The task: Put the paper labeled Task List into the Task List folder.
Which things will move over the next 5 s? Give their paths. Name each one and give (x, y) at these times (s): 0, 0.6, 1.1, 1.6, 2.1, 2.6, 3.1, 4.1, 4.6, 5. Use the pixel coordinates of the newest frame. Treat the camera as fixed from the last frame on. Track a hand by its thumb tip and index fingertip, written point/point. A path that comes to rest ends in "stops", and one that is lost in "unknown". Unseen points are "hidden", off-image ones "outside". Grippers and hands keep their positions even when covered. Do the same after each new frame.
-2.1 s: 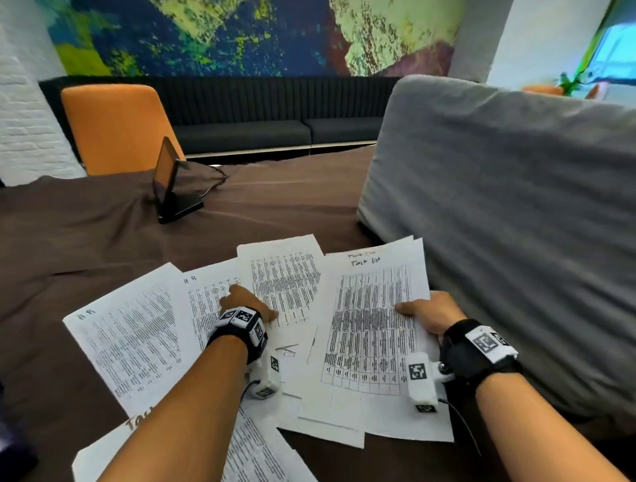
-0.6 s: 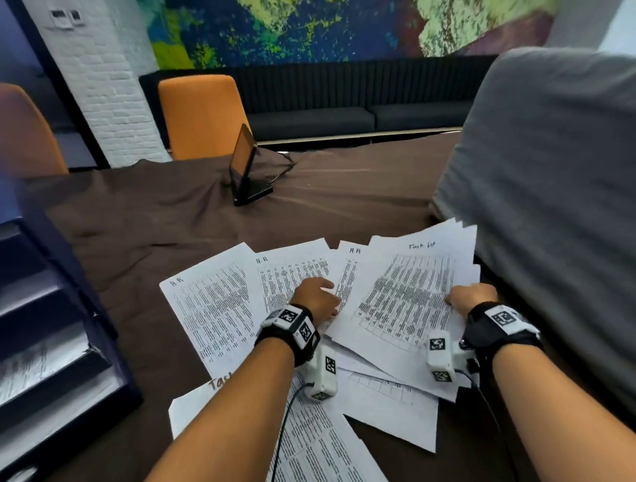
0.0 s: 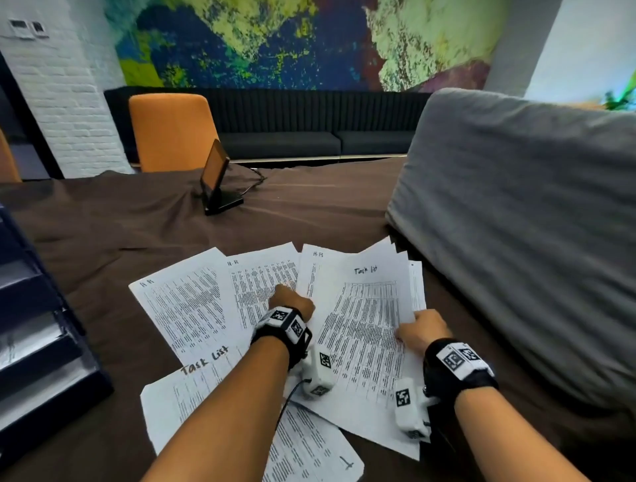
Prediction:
Task List papers: (363, 343) (373, 360) (393, 346) (348, 325) (295, 373) (265, 387) (262, 393) (218, 352) (201, 334) (186, 325)
HR papers: (260, 293) (270, 315) (277, 304) (349, 325) stops
left hand: (312, 307)/(289, 304) (253, 321)/(252, 318) (309, 300)/(304, 293) (224, 365)/(197, 341) (188, 394)/(158, 376) (163, 405)/(150, 399) (161, 349)/(151, 361) (69, 287)/(100, 277) (18, 268)/(94, 263) outside/(117, 261)
right hand: (398, 329)/(400, 331) (416, 349)/(420, 351) (432, 324)/(433, 324) (384, 308)/(380, 301) (321, 333)/(316, 332) (294, 350)/(290, 345) (307, 353)/(310, 350) (269, 328)/(270, 313) (257, 310)/(252, 300) (240, 296)/(243, 279)

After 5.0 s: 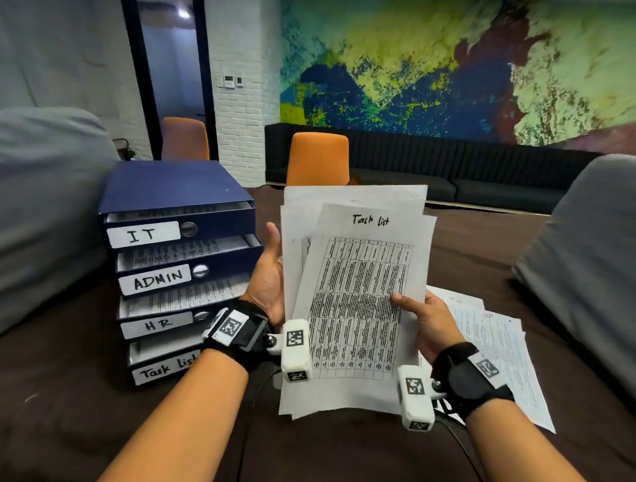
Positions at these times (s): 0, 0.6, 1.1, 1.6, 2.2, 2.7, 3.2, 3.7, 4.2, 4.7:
Task List papers: (358, 303) (396, 268) (398, 277) (370, 279) (294, 347) (252, 410) (232, 357) (234, 383) (215, 365) (214, 349)
left hand: (292, 228)/(330, 247) (361, 266)/(353, 247) (369, 254)/(367, 242) (326, 273)/(326, 267) (227, 328)/(239, 319) (165, 395)/(182, 383) (150, 347)/(161, 336) (147, 349)/(142, 331) (151, 361)/(151, 370) (138, 364)/(102, 353)
right hand: (393, 296)/(393, 285) (434, 279)/(439, 263) (431, 273)/(435, 260) (405, 316)/(403, 308) (346, 329)/(337, 326) (306, 363)/(295, 362) (269, 320)/(258, 317) (279, 340)/(262, 335) (260, 335)/(270, 332) (251, 334)/(255, 337)

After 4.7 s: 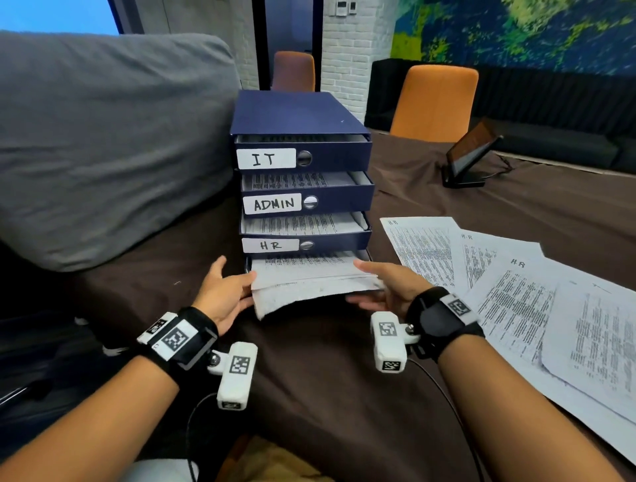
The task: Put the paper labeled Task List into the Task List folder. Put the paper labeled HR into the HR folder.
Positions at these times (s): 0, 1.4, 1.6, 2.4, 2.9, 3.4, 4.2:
Task List papers: (313, 278) (309, 262) stops
HR papers: (527, 303) (527, 303) (527, 303) (527, 303) (560, 328) (561, 337) (487, 301)
left hand: (254, 275)/(226, 260) (301, 270)/(292, 272) (310, 287)/(300, 271) (490, 304)/(477, 286) (494, 331)/(479, 317) (508, 339)/(480, 326) (419, 298)/(418, 296)
right hand: (353, 271)/(355, 276) (312, 282)/(325, 258) (303, 300)/(319, 269) (521, 342)/(551, 330) (532, 377)/(546, 363) (583, 411)/(610, 391) (565, 338)/(587, 343)

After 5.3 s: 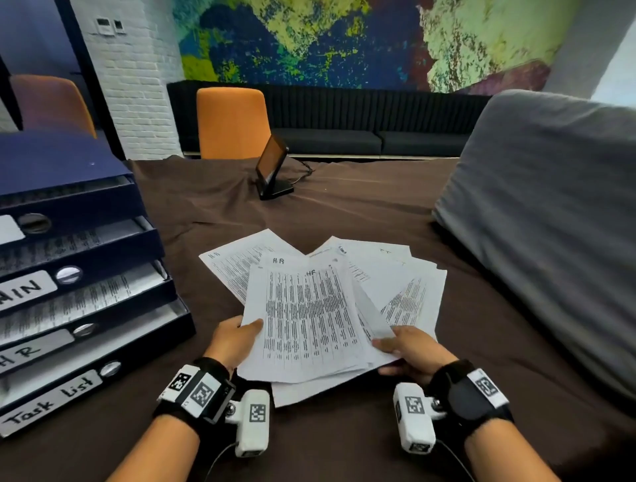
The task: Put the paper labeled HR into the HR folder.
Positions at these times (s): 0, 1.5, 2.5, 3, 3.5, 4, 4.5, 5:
HR papers: (310, 318) (382, 347) (332, 348) (339, 344) (336, 255) (339, 278) (343, 270) (344, 263)
left hand: (260, 324)/(264, 328) (308, 357)/(302, 319) (298, 350)/(298, 348) (304, 331)/(303, 313) (283, 268)/(282, 255) (294, 255)/(297, 250) (312, 237)/(303, 218) (306, 257)/(307, 252)
right hand: (373, 344)/(366, 342) (421, 336)/(416, 332) (381, 333)/(371, 331) (389, 334)/(405, 321) (386, 276)/(386, 259) (389, 255)/(379, 253) (386, 248)/(390, 230) (375, 271)/(374, 256)

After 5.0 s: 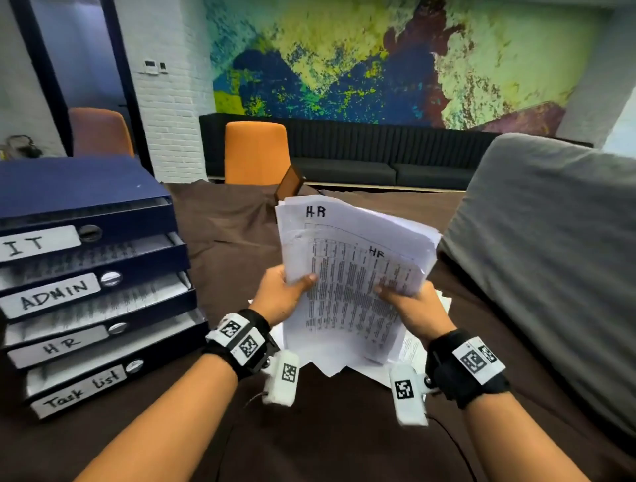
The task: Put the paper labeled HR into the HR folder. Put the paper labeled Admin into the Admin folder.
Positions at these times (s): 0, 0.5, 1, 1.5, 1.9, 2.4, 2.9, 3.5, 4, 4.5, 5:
HR papers: (348, 283) (272, 259) (249, 257) (279, 287) (264, 308) (198, 310) (133, 332) (109, 326) (99, 321) (104, 308) (111, 305)
left hand: (313, 275)/(313, 271) (232, 267)/(234, 264) (199, 261)/(198, 255) (243, 268)/(243, 268) (195, 286)/(172, 245) (102, 326)/(116, 328) (26, 340)/(44, 338) outside (16, 323)/(4, 342) (86, 327)/(83, 334) (109, 329)/(97, 334)
right hand: (374, 290)/(373, 277) (329, 303)/(320, 298) (304, 304)/(292, 293) (315, 321)/(305, 306) (319, 301)/(319, 265) (266, 280)/(252, 280) (206, 288)/(191, 291) (172, 270)/(165, 284) (131, 308)/(164, 297) (122, 331)/(139, 329) (118, 345)/(132, 321)

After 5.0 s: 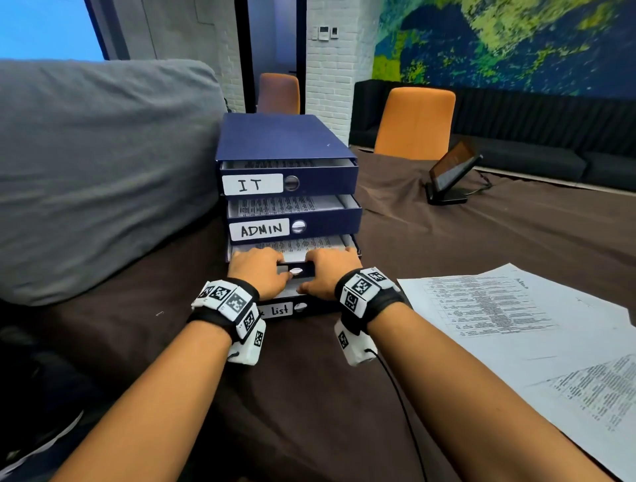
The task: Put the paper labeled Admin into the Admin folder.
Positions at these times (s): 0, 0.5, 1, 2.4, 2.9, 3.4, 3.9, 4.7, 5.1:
Admin papers: (517, 328) (517, 328) (517, 328) (524, 364) (517, 326) (496, 359) (487, 353) (484, 389) (491, 397)
left hand: (292, 268)/(282, 270) (299, 263)/(297, 253) (423, 278)/(428, 270) (468, 340)/(452, 324) (482, 354)/(458, 329) (443, 316)/(440, 313) (434, 312)/(425, 296) (457, 318)/(450, 316) (474, 339)/(447, 320)
right hand: (297, 285)/(307, 267) (309, 267)/(313, 253) (457, 339)/(466, 329) (547, 399)/(543, 387) (580, 383)/(582, 375) (575, 392)/(569, 391) (585, 399)/(583, 391) (571, 402)/(566, 395) (571, 395)/(568, 396)

